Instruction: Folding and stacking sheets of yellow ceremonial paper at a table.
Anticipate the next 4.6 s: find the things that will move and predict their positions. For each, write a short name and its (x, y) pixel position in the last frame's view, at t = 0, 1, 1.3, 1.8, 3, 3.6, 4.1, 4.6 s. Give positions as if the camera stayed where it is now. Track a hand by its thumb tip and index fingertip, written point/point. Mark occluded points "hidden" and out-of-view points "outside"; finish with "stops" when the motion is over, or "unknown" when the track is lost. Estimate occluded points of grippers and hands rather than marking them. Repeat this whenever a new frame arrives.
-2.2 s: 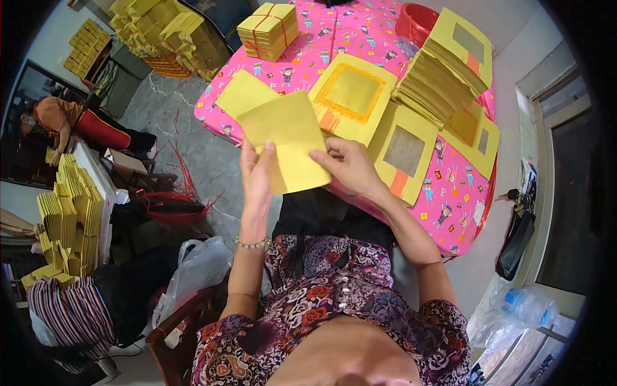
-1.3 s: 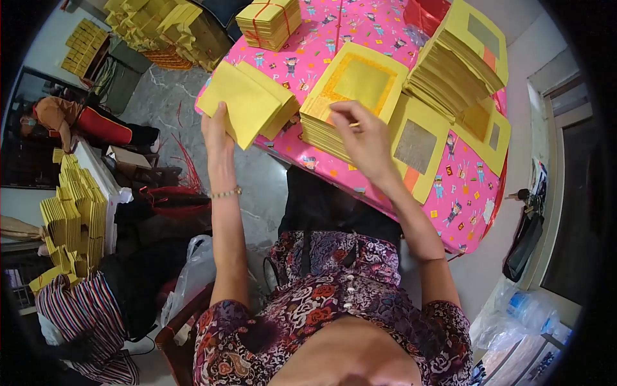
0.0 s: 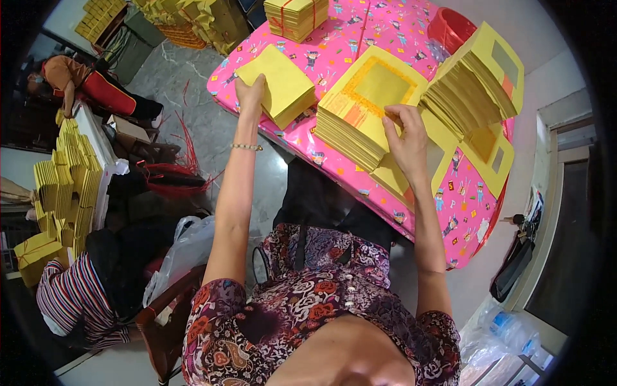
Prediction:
yellow paper sheets with gold foil square: (376, 92) (378, 91) (379, 90) (379, 90) (379, 79) (379, 93) (393, 116) (384, 106)
left hand: (264, 73)/(256, 69) (305, 76)/(293, 58) (299, 72)/(287, 52) (347, 123)/(350, 102) (331, 82)/(334, 70) (344, 94)/(350, 78) (382, 114)/(390, 98) (378, 100)/(371, 76)
right hand: (387, 120)/(391, 111) (376, 133)/(379, 134) (376, 128)/(377, 131) (375, 127)/(377, 130) (408, 105)/(450, 91) (444, 100)/(440, 81) (402, 108)/(381, 105) (398, 117)/(396, 101)

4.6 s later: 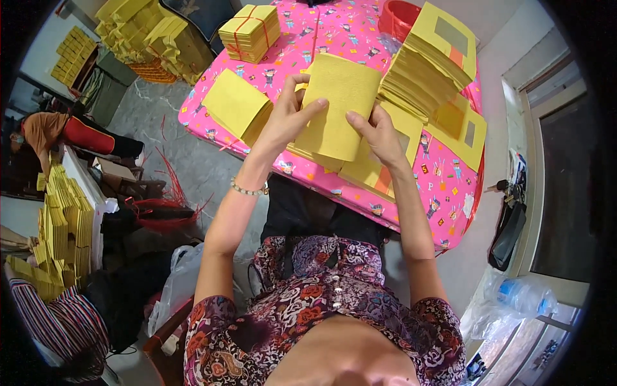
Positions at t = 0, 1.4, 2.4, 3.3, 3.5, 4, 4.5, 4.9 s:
yellow paper sheets with gold foil square: (337, 106) (339, 113) (336, 123) (308, 145) (299, 146) (248, 145) (231, 98) (240, 104)
left hand: (326, 101)/(318, 81) (332, 98)/(333, 87) (323, 112)/(322, 91) (293, 129)/(294, 111) (283, 133)/(284, 115) (228, 144)/(226, 129) (216, 99)/(211, 93) (229, 105)/(215, 100)
right hand: (349, 113)/(346, 99) (353, 113)/(347, 104) (347, 129)/(345, 114) (330, 135)/(326, 137) (318, 143)/(316, 145) (280, 164)/(290, 167) (253, 93)/(259, 85) (261, 98)/(267, 90)

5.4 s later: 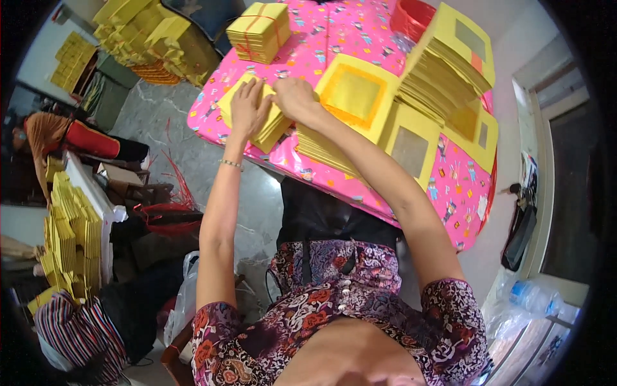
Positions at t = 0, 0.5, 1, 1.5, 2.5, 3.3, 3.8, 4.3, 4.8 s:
yellow paper sheets with silver foil square: (410, 151) (410, 151) (410, 151) (404, 151) (405, 150) (419, 170) (418, 160) (416, 164) (416, 166)
left hand: (268, 97)/(260, 80) (256, 94)/(250, 78) (330, 125)/(341, 110) (382, 186)/(392, 173) (390, 187)/(400, 174) (401, 160)/(403, 143) (406, 155)/(408, 140) (414, 151)/(415, 144) (413, 153)/(415, 148)
right hand: (273, 99)/(278, 92) (403, 142)/(402, 136) (404, 199)/(410, 184) (407, 192)/(407, 187) (410, 187)/(412, 183) (413, 187)/(419, 158) (411, 173)/(427, 149) (423, 164)/(421, 153) (424, 165)/(419, 155)

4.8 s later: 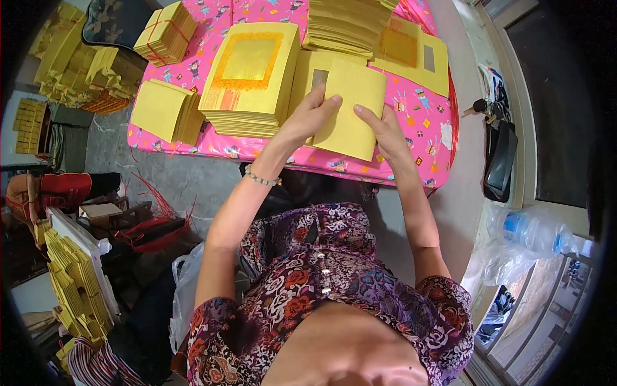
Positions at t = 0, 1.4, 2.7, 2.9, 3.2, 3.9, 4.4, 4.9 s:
yellow paper sheets with silver foil square: (349, 110) (350, 120) (383, 128) (393, 127) (392, 130) (399, 117) stops
yellow paper sheets with silver foil square: (312, 79) (312, 79) (312, 79) (312, 79) (312, 79) (332, 95) stops
left hand: (340, 97)/(345, 92) (330, 106)/(334, 93) (359, 111)/(362, 105) (348, 110)/(347, 102) (326, 144)/(331, 122) (315, 145)/(326, 125) stops
right hand: (357, 106)/(352, 99) (377, 100)/(367, 102) (402, 112)/(393, 111) (410, 110)/(403, 114) (408, 116)/(415, 113) (351, 145)/(353, 139) (352, 138)/(353, 137) (351, 137)/(353, 137)

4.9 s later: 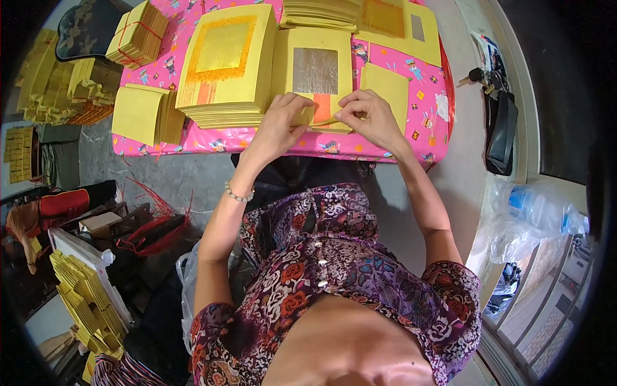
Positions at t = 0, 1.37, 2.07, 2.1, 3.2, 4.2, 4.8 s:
yellow paper sheets with silver foil square: (314, 74) (330, 94) (331, 90) (331, 90) (337, 93) (328, 111) (359, 98)
left hand: (305, 129)/(311, 105) (320, 97)/(314, 71) (317, 86)/(310, 63) (318, 87)/(311, 63) (327, 95)/(318, 67) (309, 99)/(306, 78) (340, 83)/(339, 66)
right hand: (341, 116)/(343, 116) (336, 96)/(335, 74) (336, 87)/(340, 68) (336, 88)/(341, 67) (340, 97)/(345, 72) (355, 69)/(353, 83) (373, 99)/(364, 102)

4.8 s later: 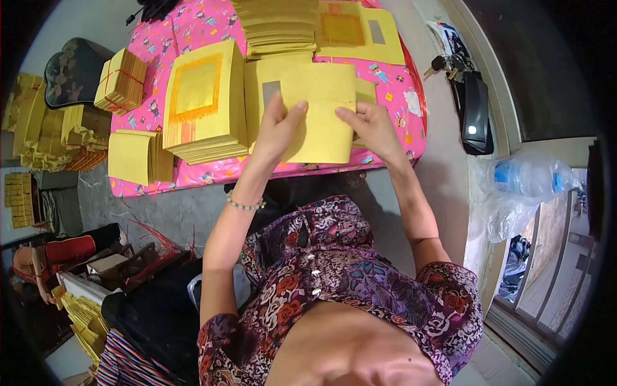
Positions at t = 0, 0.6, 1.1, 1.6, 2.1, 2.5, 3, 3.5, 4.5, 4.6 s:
yellow paper sheets with silver foil square: (318, 113) (357, 90) (359, 110) (361, 110) (354, 111) (345, 107) stops
yellow paper sheets with silver foil square: (267, 96) (267, 96) (267, 96) (267, 96) (267, 96) (267, 96) (267, 96) (279, 105) stops
left hand: (305, 102)/(302, 87) (343, 80)/(339, 69) (349, 105)/(336, 100) (348, 108)/(336, 102) (343, 107)/(331, 82) (288, 142)/(287, 113) (283, 151)/(284, 127) stops
right hand: (338, 111)/(332, 115) (376, 107)/(368, 108) (373, 128)/(380, 137) (369, 111)/(379, 90) (356, 113)/(365, 89) (346, 110)/(351, 83) (315, 144)/(315, 132) stops

